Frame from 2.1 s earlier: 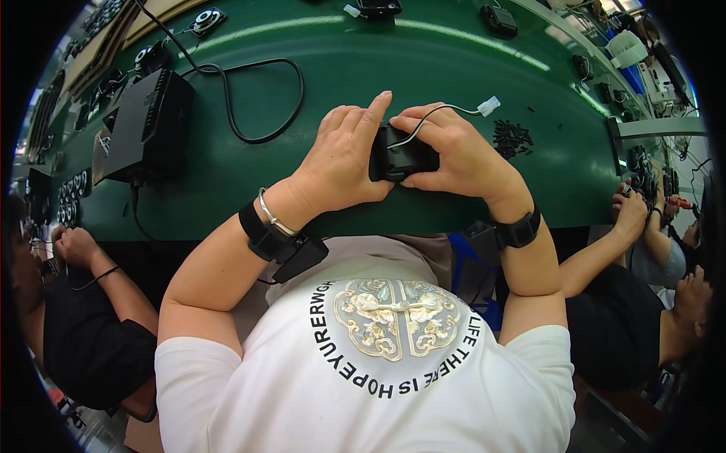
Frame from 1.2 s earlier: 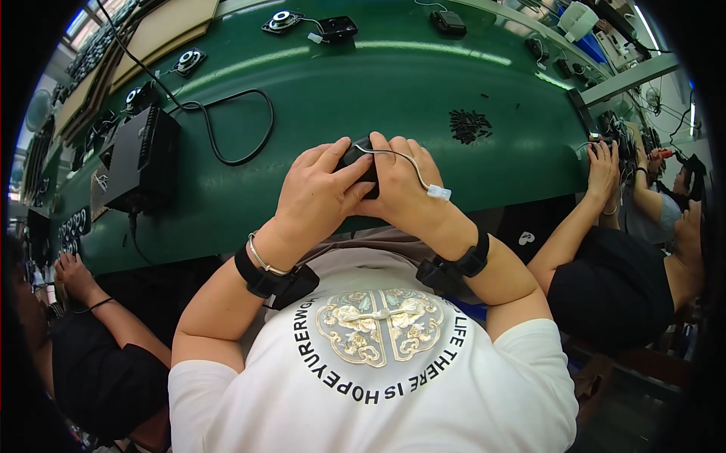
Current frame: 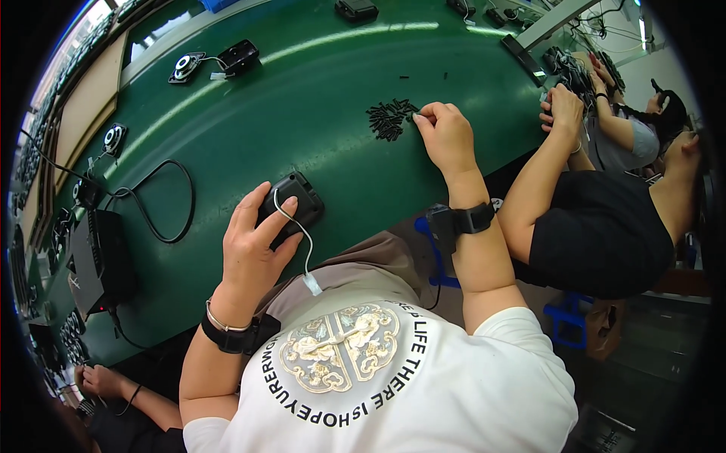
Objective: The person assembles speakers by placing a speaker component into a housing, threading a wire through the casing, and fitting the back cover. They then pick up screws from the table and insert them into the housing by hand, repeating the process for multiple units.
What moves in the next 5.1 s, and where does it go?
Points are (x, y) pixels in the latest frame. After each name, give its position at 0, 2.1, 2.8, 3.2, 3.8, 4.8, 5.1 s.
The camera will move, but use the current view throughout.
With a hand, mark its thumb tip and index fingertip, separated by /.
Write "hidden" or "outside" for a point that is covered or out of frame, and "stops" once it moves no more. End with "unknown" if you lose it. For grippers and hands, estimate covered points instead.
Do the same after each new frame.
right hand: (417, 114)/(425, 113) (332, 206)/(330, 198) (393, 135)/(397, 127) (386, 129)/(390, 127) (380, 121)/(374, 125) (293, 174)/(290, 169) (272, 190)/(274, 183)

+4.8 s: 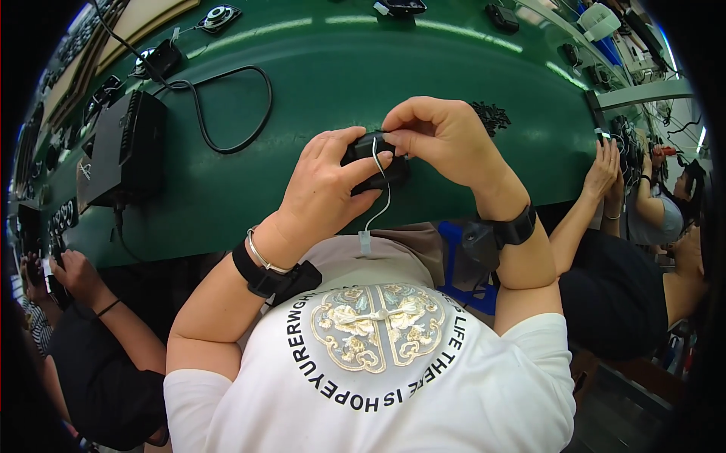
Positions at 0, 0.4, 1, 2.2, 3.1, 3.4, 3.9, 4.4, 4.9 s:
black speaker housing with white wire: (377, 162) (373, 163) (378, 163) (369, 161) (383, 166) (375, 159) outside outside outside
left hand: (368, 191)/(388, 158) (372, 193)/(387, 166) (371, 192)/(385, 165) (372, 188)/(383, 163) (371, 191)/(385, 157) (348, 182)/(367, 150) (311, 17)/outside (317, 20)/(312, 4) (316, 10)/(314, 10)
right hand: (391, 132)/(388, 125) (361, 138)/(363, 132) (361, 143)/(362, 137) (380, 186)/(380, 182) (455, 124)/(458, 112) (419, 63)/(422, 59) (411, 74)/(413, 75) (416, 81)/(418, 81) (411, 77)/(415, 77)

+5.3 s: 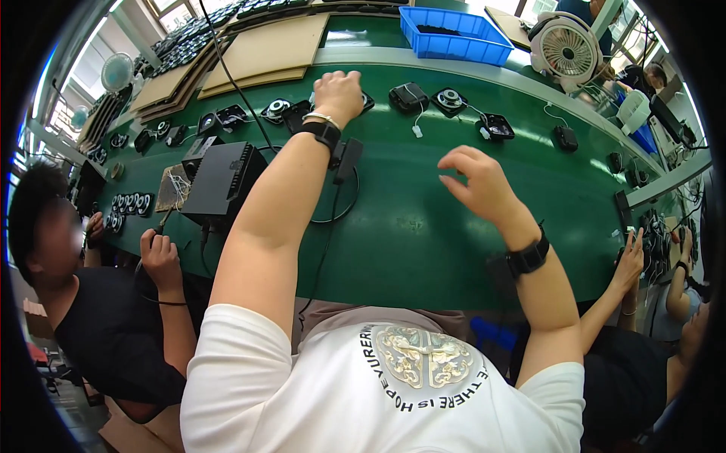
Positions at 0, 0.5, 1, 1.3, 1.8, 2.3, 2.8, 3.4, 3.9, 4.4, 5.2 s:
black speaker back cover: (297, 116) (322, 115) (359, 151) (396, 229) (427, 266) (451, 249) (443, 257) (431, 251) (437, 249) (433, 251) (431, 254)
speaker front panel with silver driver: (358, 102) (358, 98) (405, 159) (427, 237) (428, 255) (447, 259) (437, 266) (427, 260) (434, 259) (428, 262) hidden
left hand: (352, 91)/(354, 81) (322, 130)/(307, 99) (357, 165)/(354, 119) (388, 231)/(418, 170) (425, 259)/(462, 186) (432, 218)/(439, 203) (437, 218)/(447, 211) (433, 226)/(438, 220) (421, 248)/(444, 204) (418, 257)/(450, 204) (430, 269)/(441, 244)
right hand: (446, 179)/(444, 166) (373, 112)/(350, 87) (408, 182)/(405, 138) (425, 254)/(433, 208) (405, 251)/(414, 235) (441, 242)/(441, 230) (429, 259)/(447, 210) (426, 257)/(444, 217) (435, 258)/(453, 217) (439, 266)/(448, 223) (424, 256)/(448, 224)

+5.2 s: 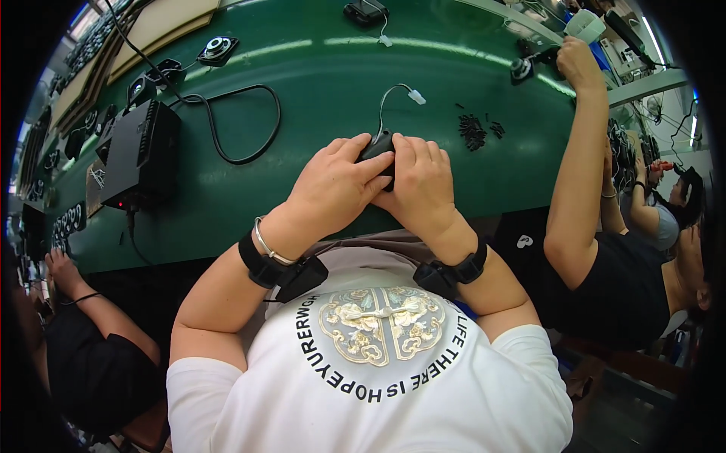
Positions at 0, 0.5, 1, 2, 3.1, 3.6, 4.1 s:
black speaker back cover: (379, 159) (359, 174) (365, 172) (376, 170) hidden (371, 170) (373, 169)
left hand: (384, 191)/(391, 158) (361, 199)/(377, 167) unknown
right hand: (373, 181)/(394, 134) (355, 147)/(359, 133) (455, 101)/(458, 97) (389, 141)/(390, 136) (469, 153)/(475, 145) (468, 148)/(469, 148) (406, 171)/(408, 169)

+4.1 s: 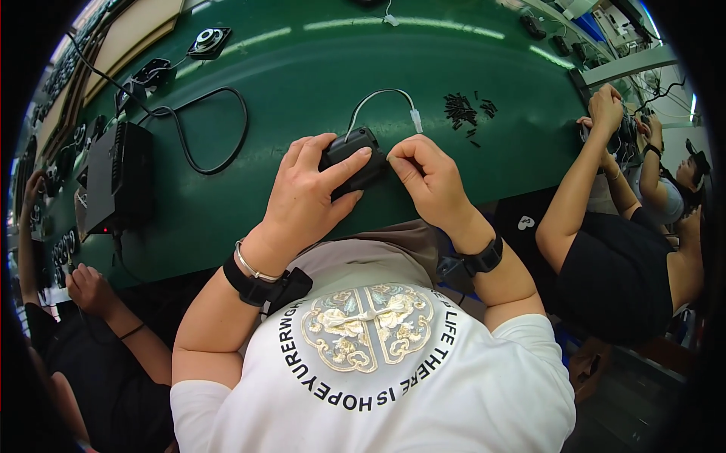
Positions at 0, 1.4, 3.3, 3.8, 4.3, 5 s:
right hand: (390, 162)/(392, 160) (388, 167)/(387, 163) (366, 181)/(368, 180) (392, 184)/(391, 174) (474, 133)/(479, 129) (358, 145)/(363, 140)

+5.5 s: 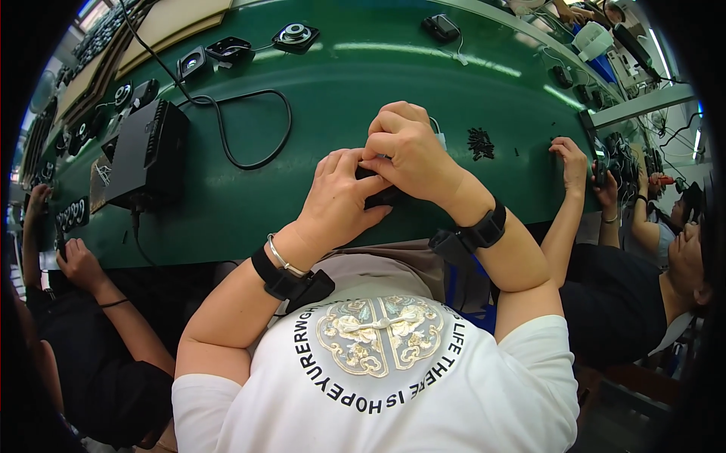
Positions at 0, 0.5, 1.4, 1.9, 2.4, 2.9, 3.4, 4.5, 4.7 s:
black speaker back cover: (379, 181) (374, 179) (373, 32) (389, 32) (401, 33) stops
left hand: (380, 209)/(388, 182) (373, 209)/(391, 175) (378, 41)/(382, 23) (393, 41)/(399, 21) (257, 273)/(267, 251) (245, 267)/(257, 244) (253, 261)/(262, 240) outside outside
right hand: (367, 159)/(371, 156) (417, 139)/(418, 135) (400, 185)/(420, 183) (443, 74)/(451, 77) outside outside outside outside outside

